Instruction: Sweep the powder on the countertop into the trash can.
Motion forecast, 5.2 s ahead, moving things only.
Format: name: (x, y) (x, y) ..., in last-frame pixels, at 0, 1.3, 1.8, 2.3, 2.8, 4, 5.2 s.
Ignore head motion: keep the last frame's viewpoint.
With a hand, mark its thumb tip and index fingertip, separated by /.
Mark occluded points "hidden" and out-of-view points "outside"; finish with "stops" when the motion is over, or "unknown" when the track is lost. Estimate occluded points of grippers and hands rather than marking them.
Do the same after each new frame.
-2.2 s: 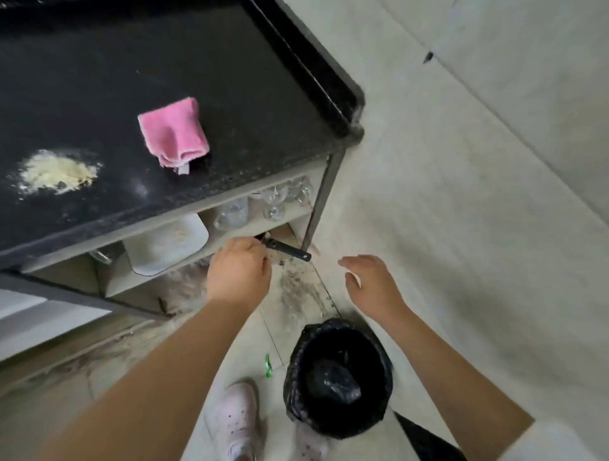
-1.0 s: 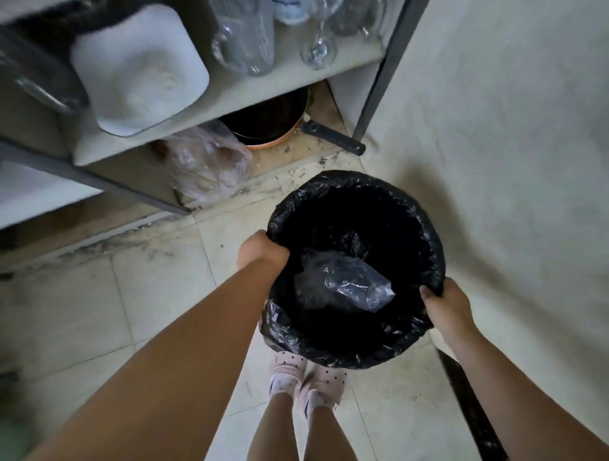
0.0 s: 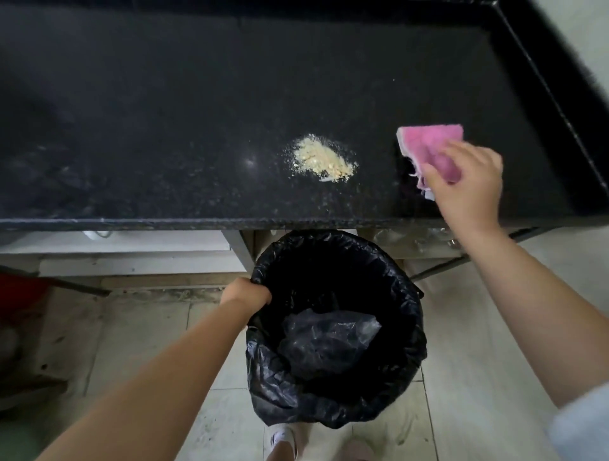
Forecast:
trash can with black liner: (336, 326) (338, 303) (321, 304) (318, 300) (321, 302) (307, 309) (310, 311)
pink rag: (431, 154) (348, 182) (321, 142) (318, 167) (327, 134) (324, 109) (309, 336)
pale yellow powder: (322, 160) (310, 158) (312, 176) (316, 196) (319, 300) (300, 313) (298, 319)
left hand: (266, 300)/(262, 301) (273, 307)/(265, 306) (259, 314)/(253, 313) (261, 312)/(257, 310) (263, 310)/(257, 308) (240, 308)/(236, 309) (249, 308)/(245, 311)
right hand: (426, 161)/(437, 153) (372, 186)/(339, 165) (347, 150)/(323, 139) (348, 173)/(318, 165) (348, 143)/(326, 129) (337, 126)/(319, 107) (325, 328)/(306, 319)

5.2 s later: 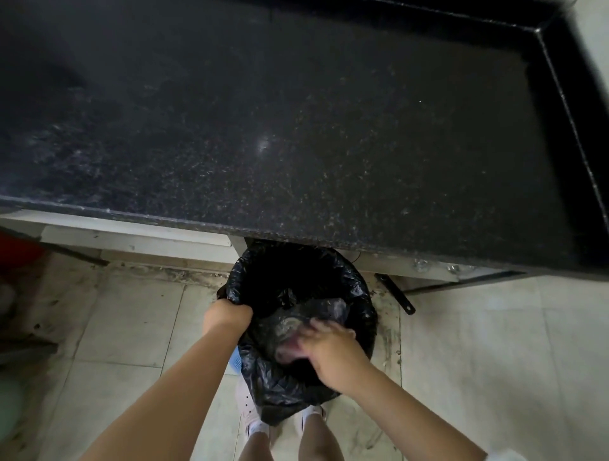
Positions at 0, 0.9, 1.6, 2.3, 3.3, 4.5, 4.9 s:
trash can with black liner: (301, 323) (309, 333) (313, 322) (314, 317) (297, 320) (283, 355) (366, 415)
pink rag: (297, 346) (317, 373) (480, 173) (487, 145) (303, 287) (325, 343) (401, 436)
pale yellow powder: (288, 327) (298, 331) (303, 321) (301, 309) (296, 325) (271, 357) (359, 417)
left hand: (242, 311)/(237, 312) (251, 316)/(246, 313) (255, 306)/(254, 306) (256, 296)/(252, 295) (237, 305)/(232, 305) (228, 339)/(222, 337) (329, 395)/(321, 388)
right hand: (313, 342)/(296, 329) (340, 361)/(326, 372) (500, 193)/(482, 158) (471, 138)/(489, 128) (311, 284)/(300, 269) (334, 344)/(319, 315) (407, 434)/(408, 408)

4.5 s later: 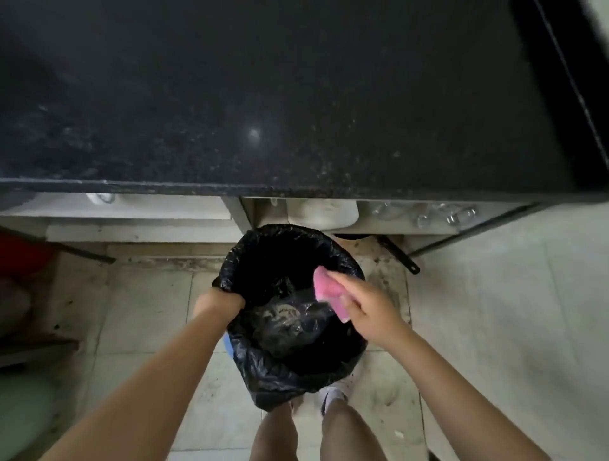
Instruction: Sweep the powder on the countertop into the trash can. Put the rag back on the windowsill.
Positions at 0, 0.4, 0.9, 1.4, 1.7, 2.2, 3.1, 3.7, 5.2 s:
trash can with black liner: (293, 312) (380, 364) (417, 404) (410, 401) (410, 407) (410, 407) hidden hidden hidden
pink rag: (332, 292) (415, 379) (429, 434) (421, 433) (433, 423) (440, 372) hidden hidden hidden
pale yellow powder: (283, 316) (373, 367) (409, 406) (398, 403) hidden hidden hidden hidden hidden
left hand: (239, 302)/(233, 302) (343, 349)/(334, 344) (386, 389)/(381, 384) (380, 388)/(360, 370) (391, 381)/(379, 373) (392, 360)/(388, 334) unknown
right hand: (340, 292)/(324, 267) (421, 376)/(419, 353) (439, 429)/(444, 417) (428, 438)/(427, 428) (442, 425)/(445, 418) (448, 361)/(451, 357) unknown

